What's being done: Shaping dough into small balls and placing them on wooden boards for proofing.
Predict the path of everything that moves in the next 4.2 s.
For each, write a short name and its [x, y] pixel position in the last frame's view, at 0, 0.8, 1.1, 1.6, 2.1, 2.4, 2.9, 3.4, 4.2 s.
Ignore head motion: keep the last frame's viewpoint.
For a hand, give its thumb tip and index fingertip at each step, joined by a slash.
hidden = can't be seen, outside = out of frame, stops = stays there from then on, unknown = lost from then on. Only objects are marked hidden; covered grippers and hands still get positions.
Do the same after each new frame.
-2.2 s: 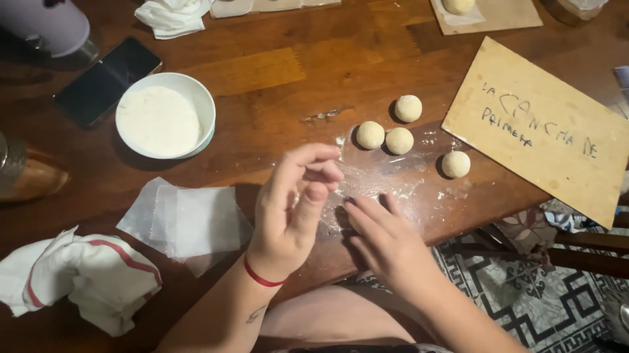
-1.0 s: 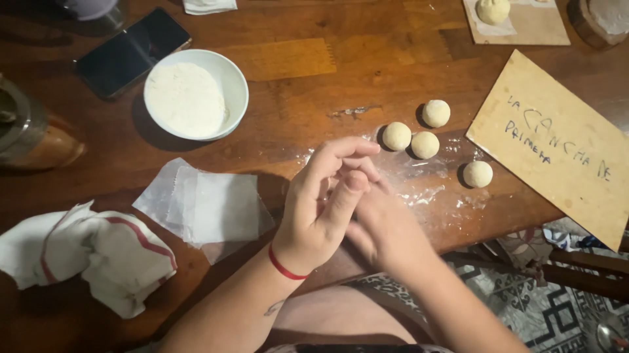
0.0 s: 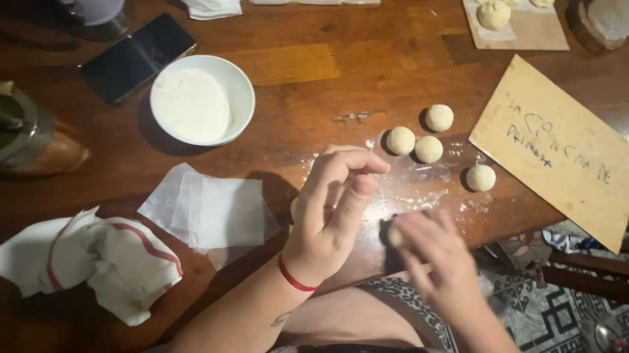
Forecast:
small dough ball: [397, 236] [422, 215] [434, 232] [437, 229] [440, 226] [454, 225] [433, 228] [428, 230] [421, 234]
left hand: [360, 183]/[381, 169] [368, 183]/[390, 174] [371, 186]/[389, 176] [374, 187]/[394, 179] [383, 190]/[397, 182] [389, 195]/[403, 190] [391, 194]/[403, 188] stops
right hand: [400, 249]/[393, 220] [416, 231]/[427, 198] [441, 245]/[439, 215] [428, 230]/[428, 201] [434, 237]/[443, 204] [450, 242]/[468, 209] [429, 240]/[442, 209] [392, 231]/[398, 195] [426, 254]/[435, 223]

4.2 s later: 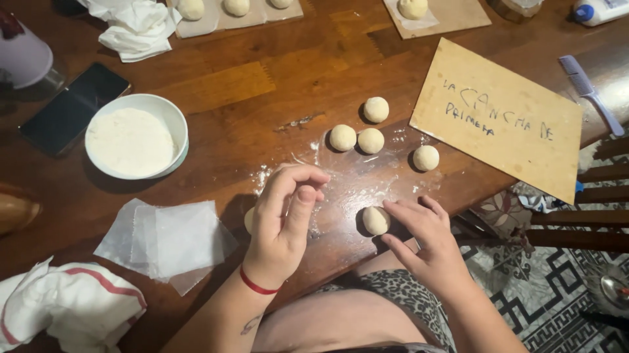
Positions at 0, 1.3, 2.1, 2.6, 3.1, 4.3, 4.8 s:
small dough ball: [374, 221] [355, 225] [355, 221] hidden hidden [364, 231] hidden
left hand: [305, 190]/[324, 182] [308, 193]/[323, 181] [306, 196]/[322, 182] [332, 206]/[333, 187] [349, 205]/[344, 187] [358, 248]/[366, 219] [399, 225]/[388, 188]
right hand: [384, 239]/[385, 208] [366, 240]/[360, 217] [362, 228]/[345, 207] [345, 209]/[339, 178] [324, 219]/[324, 191] [418, 180]/[422, 166] [412, 182]/[417, 165]

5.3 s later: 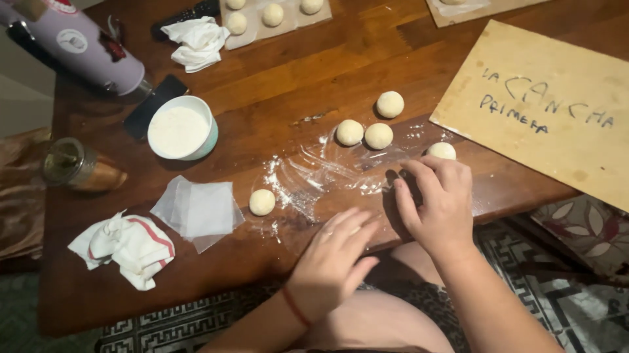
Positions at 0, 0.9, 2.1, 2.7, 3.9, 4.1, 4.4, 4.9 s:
small dough ball: hidden [358, 198] [353, 210] [336, 223] [318, 229] [318, 229] [326, 225] [319, 204]
left hand: [378, 253]/[378, 220] [379, 201]/[366, 173] [380, 213]/[367, 176] [341, 237]/[341, 207] [313, 240]/[320, 213] [306, 231]/[313, 221] [327, 236]/[332, 213] [285, 237]/[279, 217]
right hand: [399, 180]/[403, 162] [401, 176]/[406, 163] [402, 178]/[405, 164] [400, 179]/[403, 164] [402, 179]/[404, 168] [401, 179]/[403, 169] [401, 179]/[403, 169] [398, 184]/[394, 172]

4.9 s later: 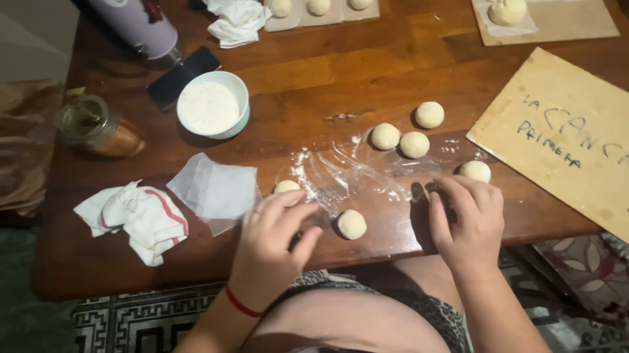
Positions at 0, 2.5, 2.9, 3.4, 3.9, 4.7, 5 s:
stack of wax paper squares: [216, 191] [216, 191] [216, 191] [231, 188] [224, 175] [390, 174] [399, 162]
left hand: [315, 229]/[313, 208] [184, 243]/[182, 229] [191, 201]/[183, 185] [217, 190]/[180, 165] [203, 174]/[200, 168] [384, 171]/[386, 144] [397, 156]/[396, 131]
right hand: [435, 192]/[434, 180] [388, 214]/[385, 191] [399, 225]/[393, 204] [425, 233]/[422, 216] [430, 242]/[425, 227] [433, 157]/[416, 157] [486, 149]/[473, 151]

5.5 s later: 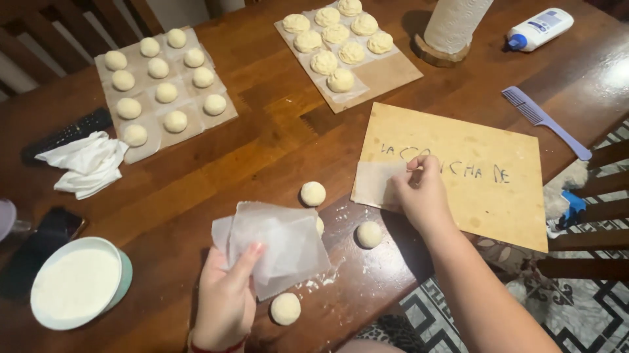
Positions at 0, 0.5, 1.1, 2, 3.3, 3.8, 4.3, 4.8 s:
stack of wax paper squares: [274, 246] [277, 255] [288, 257] [299, 260] [285, 250] [290, 252] [299, 253] [285, 249]
wax paper square: hidden hidden hidden hidden [429, 199] [425, 199] [417, 204] [417, 204]
left hand: [256, 244]/[249, 222] [259, 254]/[254, 229] [271, 256]/[261, 227] [276, 253]/[273, 231] [262, 253]/[255, 231] [267, 253]/[264, 231] [276, 254]/[275, 231] [263, 252]/[266, 238]
right hand: [400, 178]/[410, 170] [391, 183]/[407, 168] [365, 201]/[370, 187] [344, 265]/[348, 270] [445, 206]/[451, 218] [437, 206]/[451, 214] [348, 240]/[347, 240] [399, 164]/[400, 169]

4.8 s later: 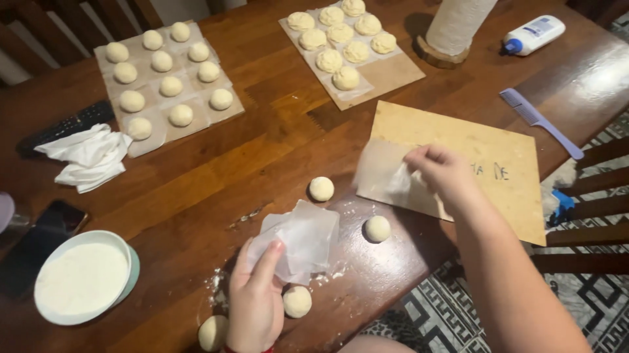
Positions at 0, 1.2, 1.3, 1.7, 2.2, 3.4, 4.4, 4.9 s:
stack of wax paper squares: [297, 242] [300, 247] [302, 252] [295, 249] [282, 243] [285, 249] [285, 252] [279, 256]
wax paper square: [382, 169] [390, 149] stops
wax paper square: hidden hidden hidden hidden [384, 172] [397, 122] stops
wax paper square: hidden hidden hidden hidden hidden hidden [405, 172] [437, 132]
left hand: [276, 245]/[277, 232] [273, 238]/[285, 223] [278, 239]/[288, 225] [267, 238]/[271, 221] [255, 241]/[257, 222] [260, 243]/[262, 218] [273, 244]/[274, 225] [276, 267]/[269, 241]
right hand: [407, 160]/[407, 164] [340, 228]/[349, 229] [342, 226]/[349, 226] [348, 248]/[349, 247] [407, 153]/[408, 153] [413, 110]/[426, 108] [416, 143]/[411, 143] [442, 110]/[432, 112]

